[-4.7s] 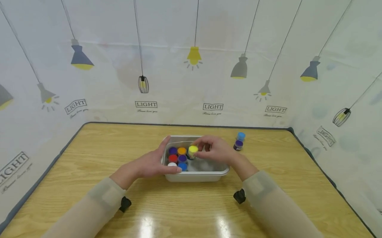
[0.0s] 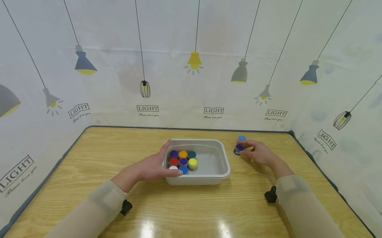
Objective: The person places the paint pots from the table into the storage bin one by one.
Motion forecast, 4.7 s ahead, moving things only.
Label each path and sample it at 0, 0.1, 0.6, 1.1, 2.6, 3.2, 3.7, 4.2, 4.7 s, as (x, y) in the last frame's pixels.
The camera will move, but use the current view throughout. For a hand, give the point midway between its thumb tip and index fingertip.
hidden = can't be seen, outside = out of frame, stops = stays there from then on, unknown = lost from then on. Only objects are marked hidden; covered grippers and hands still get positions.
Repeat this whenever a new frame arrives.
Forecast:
purple-lidded paint pot: (239, 149) (239, 149) (237, 143) (223, 145) (194, 160) (194, 167) (194, 169) stops
right hand: (236, 146) (236, 146) (235, 142) (222, 144) (194, 157) (194, 164) (194, 167) stops

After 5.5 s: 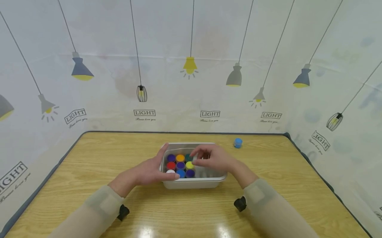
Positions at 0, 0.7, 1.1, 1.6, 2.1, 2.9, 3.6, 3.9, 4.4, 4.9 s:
light blue paint pot: (238, 143) (238, 143) (238, 143) (238, 143) (237, 143) (237, 145) (220, 141) (208, 146) (199, 149) (198, 156)
right hand: (193, 158) (222, 144) (235, 142) (239, 140) (236, 139) (234, 142) (220, 140) (208, 144) (199, 148) (198, 154)

